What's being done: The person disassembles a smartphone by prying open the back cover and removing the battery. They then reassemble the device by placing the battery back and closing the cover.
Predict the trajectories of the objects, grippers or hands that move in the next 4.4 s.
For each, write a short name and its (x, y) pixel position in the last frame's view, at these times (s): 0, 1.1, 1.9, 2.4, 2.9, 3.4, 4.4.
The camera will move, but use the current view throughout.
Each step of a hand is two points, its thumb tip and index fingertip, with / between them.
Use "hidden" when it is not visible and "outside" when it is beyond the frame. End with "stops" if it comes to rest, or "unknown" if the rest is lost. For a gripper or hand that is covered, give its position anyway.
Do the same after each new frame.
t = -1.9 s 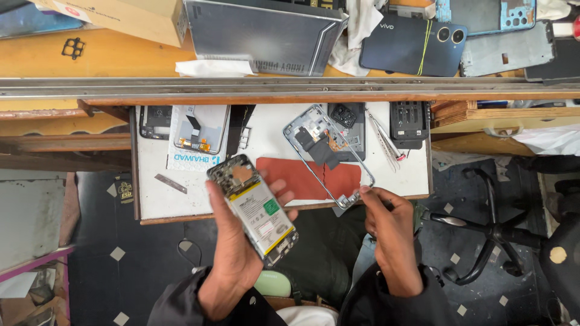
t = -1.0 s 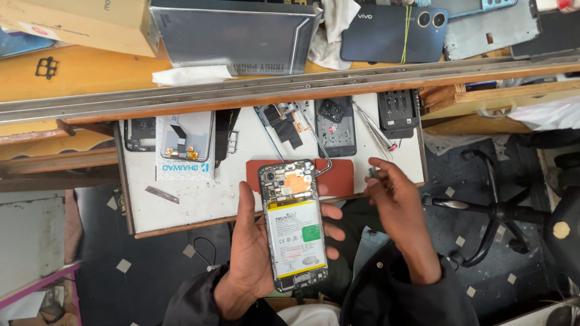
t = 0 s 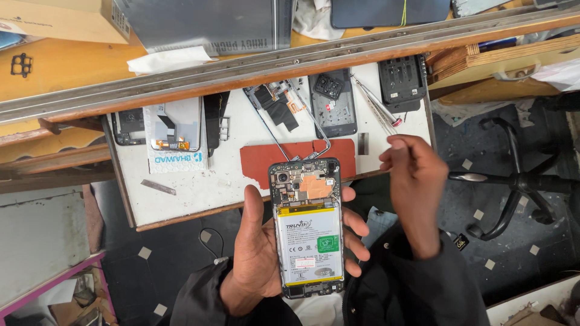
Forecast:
opened smartphone with exposed battery: (307, 228) (313, 221) (308, 220) (313, 224) (310, 223) (316, 224) (305, 209)
small metal razor blade: (363, 144) (363, 144) (373, 155) (360, 196) (345, 202) (348, 208) hidden
green battery pull tab: (328, 244) (335, 236) (329, 234) (336, 240) (332, 241) (329, 232) (326, 216)
left hand: (246, 186)/(349, 191) (258, 183)/(354, 184) (297, 197)/(342, 184) (337, 216)/(346, 202) (335, 219)/(342, 212) (350, 230)/(351, 216) (256, 175)/(318, 173)
right hand: (396, 140)/(387, 139) (396, 243)/(403, 240) (367, 155)/(377, 144) (357, 205)/(360, 186) (351, 212)/(350, 195) (358, 212)/(357, 198) (320, 228)/(338, 200)

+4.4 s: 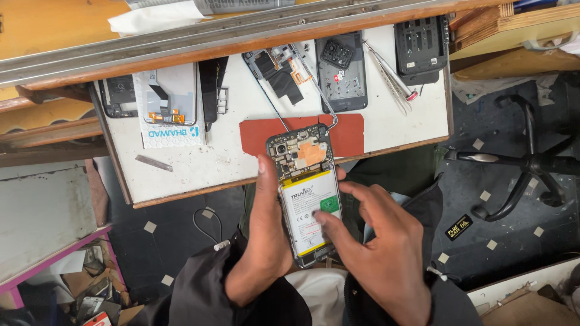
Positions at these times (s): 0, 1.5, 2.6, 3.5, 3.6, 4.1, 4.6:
opened smartphone with exposed battery: (306, 197) (297, 197) (292, 211) (294, 213) (292, 209) stops
green battery pull tab: (329, 205) (324, 202) (334, 218) (328, 224) (330, 223) (338, 216) (333, 219)
left hand: (254, 159)/(322, 156) (281, 152)/(318, 154) (272, 151)/(323, 167) (271, 147)/(325, 171) (275, 149)/(319, 163) (306, 150)/(321, 169) (244, 143)/(317, 163)
right hand: (322, 217)/(344, 187) (333, 202)/(334, 212) (350, 203)/(336, 223) (337, 214)/(341, 240) (329, 218)/(343, 237) (326, 224)/(336, 245) (371, 238)/(361, 237)

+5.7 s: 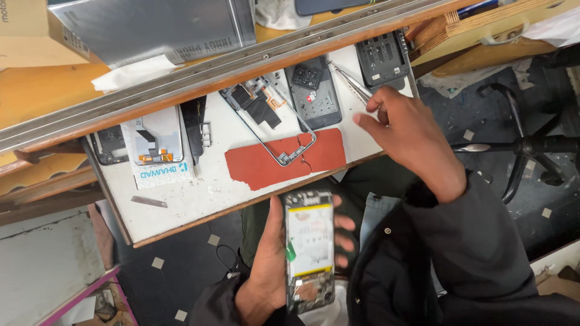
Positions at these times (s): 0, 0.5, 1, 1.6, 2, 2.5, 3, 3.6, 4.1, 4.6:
opened smartphone with exposed battery: (310, 251) (305, 219) (300, 216) (304, 215) (307, 231) (311, 264) (315, 266) (305, 265) (309, 254) (319, 251)
green battery pull tab: (291, 253) (285, 232) (279, 238) (295, 247) hidden hidden hidden (341, 262) (421, 201) hidden
left hand: (269, 196)/(338, 202) (249, 176)/(325, 167) (234, 176)/(322, 163) (234, 182)/(323, 161) (278, 208)/(325, 186) (277, 232)/(329, 231) (286, 233)/(332, 234) (262, 218)/(328, 225) (255, 196)/(334, 210) (257, 186)/(345, 212)
right hand: (358, 117)/(374, 109) (361, 122)/(366, 109) (375, 173)/(381, 173) (307, 280)/(333, 224) (298, 262)/(325, 264) (305, 296)/(318, 302) (309, 299)/(325, 308) (331, 286)/(315, 285) (412, 209)/(396, 206) (511, 185)/(508, 215)

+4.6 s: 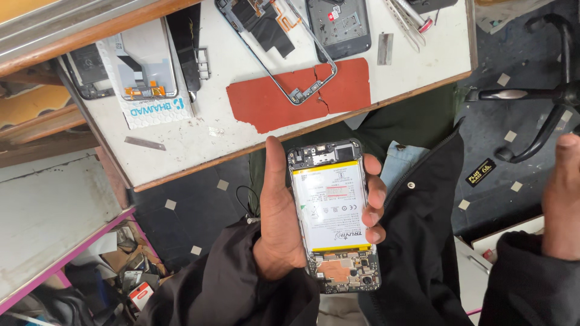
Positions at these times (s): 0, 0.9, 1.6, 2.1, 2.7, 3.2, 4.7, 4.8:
opened smartphone with exposed battery: (333, 216) (343, 204) (343, 210) (344, 222) (344, 236) (350, 252) (341, 247) (341, 241)
left hand: (261, 138)/(368, 172) (286, 136)/(374, 154) (313, 158)/(363, 168) (317, 173)/(365, 177) (362, 199)/(378, 180) (358, 224)/(388, 219) (368, 224)/(362, 213) (339, 193)/(364, 204)
right hand: (561, 144)/(548, 179) (551, 157)/(541, 172) (330, 242)/(353, 236) (335, 254)/(353, 253) (339, 253)/(350, 257) (336, 271)/(349, 279) (331, 278)/(353, 277) (326, 318)/(356, 299)

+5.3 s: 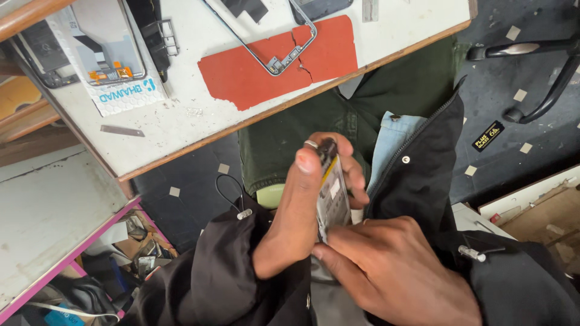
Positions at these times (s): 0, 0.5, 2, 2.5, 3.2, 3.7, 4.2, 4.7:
opened smartphone with exposed battery: (332, 204) (319, 195) (363, 200) (357, 181) (377, 210) (384, 213) (367, 209) (363, 177)
left hand: (295, 153)/(346, 154) (200, 230)/(299, 158) (396, 277)/(325, 107) (277, 178)/(372, 114) (345, 199)/(383, 182) (345, 177)/(378, 161) (339, 159)/(374, 156) (337, 121)/(373, 140)
right hand: (322, 256)/(345, 257) (353, 252)/(357, 242) (399, 266)/(390, 274) (336, 242)/(337, 253) (412, 208)/(411, 166) (400, 218)/(444, 169) (382, 206)/(423, 163) (385, 171)/(421, 116)

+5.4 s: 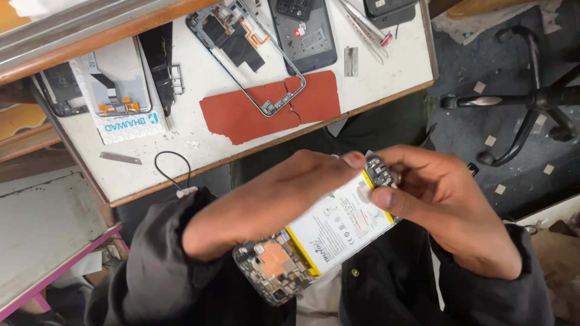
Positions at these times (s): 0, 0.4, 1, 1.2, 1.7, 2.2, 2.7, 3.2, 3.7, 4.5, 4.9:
opened smartphone with exposed battery: (319, 228) (357, 145) (376, 171) (377, 173) (384, 183) (383, 193) (372, 175) (354, 162) (376, 173) (378, 178) (381, 177)
left hand: (353, 158)/(360, 208) (273, 113)/(328, 113) (337, 173)/(330, 128) (340, 172)/(331, 128) (339, 180)/(331, 140) (342, 177)/(323, 150) (340, 163)/(322, 137) (327, 136)/(317, 124) (334, 165)/(325, 134) (344, 168)/(323, 140) (345, 166)/(327, 138)
right hand: (375, 197)/(361, 173) (382, 208)/(386, 157) (366, 245)/(385, 179) (367, 248)/(385, 179) (371, 233)/(383, 188) (358, 241)/(384, 196) (358, 231)/(372, 179) (347, 207)/(353, 165) (357, 225)/(371, 173) (355, 231)/(373, 179) (354, 231)/(376, 177)

